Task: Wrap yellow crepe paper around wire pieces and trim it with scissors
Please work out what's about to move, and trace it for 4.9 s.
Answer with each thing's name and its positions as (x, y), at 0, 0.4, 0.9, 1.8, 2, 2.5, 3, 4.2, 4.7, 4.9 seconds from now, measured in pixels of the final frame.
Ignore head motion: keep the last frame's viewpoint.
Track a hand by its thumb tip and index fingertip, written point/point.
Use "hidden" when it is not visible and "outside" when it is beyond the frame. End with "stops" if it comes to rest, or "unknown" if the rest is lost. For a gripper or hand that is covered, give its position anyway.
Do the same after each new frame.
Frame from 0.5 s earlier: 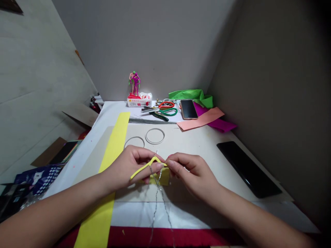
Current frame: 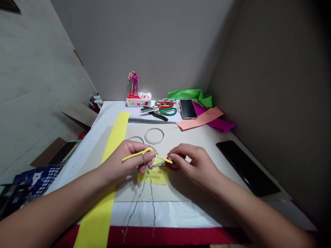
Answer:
twisted wire figure wrapped in yellow paper: (146, 164) (137, 148) (111, 134) (96, 131) (103, 131) (109, 136) (118, 141) (131, 145) (127, 145) (125, 145)
small red-handled scissors: (167, 165) (159, 166) (151, 163) (144, 165) (152, 165) (165, 154) (166, 151) (164, 158) (164, 160) (164, 161)
coil of silver wire: (154, 136) (154, 136) (154, 136) (146, 169) stops
small piece of yellow crepe paper: (155, 174) (155, 174) (144, 163) (154, 158) stops
left hand: (157, 154)/(154, 165) (144, 137)/(140, 143) (116, 123)/(114, 125) (98, 119)/(99, 123) (106, 120)/(107, 124) (115, 122)/(114, 128) (130, 130)/(115, 139) (140, 135)/(130, 142) (137, 135)/(126, 141) (137, 133)/(126, 141)
right hand: (171, 157)/(168, 162) (161, 177)/(156, 177) (153, 169)/(147, 158) (151, 173)/(147, 176) (162, 166)/(160, 170) (177, 155)/(171, 155) (170, 159)/(171, 163) (169, 165)/(172, 165) (166, 170)/(173, 173) (159, 172)/(169, 179)

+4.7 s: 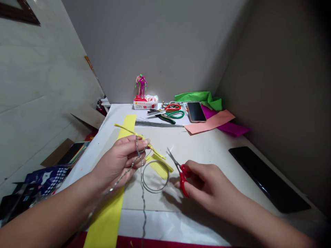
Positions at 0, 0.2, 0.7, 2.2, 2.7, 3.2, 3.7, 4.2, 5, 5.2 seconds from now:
twisted wire figure wrapped in yellow paper: (139, 154) (138, 154) (150, 169) (152, 170) (153, 172) (151, 173) (158, 177) (165, 183) (179, 162) (176, 170)
small red-handled scissors: (179, 171) (182, 174) (192, 184) (196, 182) (202, 183) (200, 186) (219, 160) (207, 163) (219, 149) (210, 152)
left hand: (150, 142)/(138, 150) (152, 140)/(140, 149) (161, 148)/(160, 153) (164, 150)/(165, 153) (165, 152)/(164, 160) (164, 151)/(165, 156) (170, 162)/(173, 175) (176, 171)/(175, 174) (164, 165)/(168, 170) (164, 181)/(170, 190)
right hand: (182, 184)/(191, 187) (177, 188)/(189, 198) (186, 199)/(200, 211) (191, 198)/(209, 213) (216, 202)/(211, 215) (209, 207)/(214, 218) (195, 167)/(194, 155) (186, 180)/(191, 161) (199, 155)/(203, 145) (194, 161)/(194, 149)

